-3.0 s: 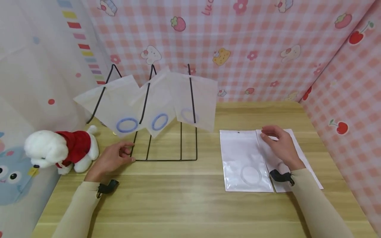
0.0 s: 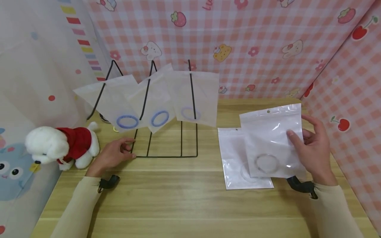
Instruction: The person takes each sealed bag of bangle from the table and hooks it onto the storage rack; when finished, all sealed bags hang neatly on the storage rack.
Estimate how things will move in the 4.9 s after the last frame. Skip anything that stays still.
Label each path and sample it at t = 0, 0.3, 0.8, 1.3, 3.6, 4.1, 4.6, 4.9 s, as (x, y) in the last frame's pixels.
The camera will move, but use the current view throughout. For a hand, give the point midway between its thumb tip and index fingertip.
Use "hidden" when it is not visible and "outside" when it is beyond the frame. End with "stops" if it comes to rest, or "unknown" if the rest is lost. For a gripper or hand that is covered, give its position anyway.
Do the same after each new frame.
sealed bag with gray-brown bangle: (273, 141) (259, 141) (237, 143) (204, 152) (112, 134) (111, 129) (112, 124) (111, 116)
right hand: (288, 123) (275, 122) (257, 126) (227, 133) (129, 119) (128, 119) (130, 109) (132, 100)

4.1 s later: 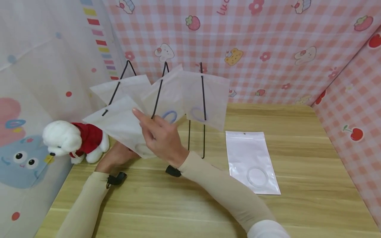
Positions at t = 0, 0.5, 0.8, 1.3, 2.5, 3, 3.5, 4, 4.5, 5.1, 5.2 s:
sealed bag with gray-brown bangle: (124, 126) (124, 122) (124, 113) (128, 107) stops
right hand: (140, 117) (143, 108) (144, 99) (148, 94) (163, 121) (192, 133) (232, 133) (254, 137) (254, 144) (256, 142) (255, 141)

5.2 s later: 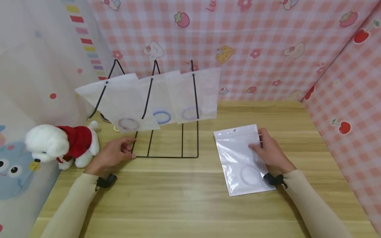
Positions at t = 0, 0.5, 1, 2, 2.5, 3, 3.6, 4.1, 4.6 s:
sealed bag with white bangle: (243, 159) (233, 160) (220, 155) (185, 146) (163, 142) (162, 138) (161, 136) (164, 132) hidden
right hand: (248, 139) (244, 136) (237, 136) (199, 132) (179, 129) (174, 124) (176, 123) (175, 113) unknown

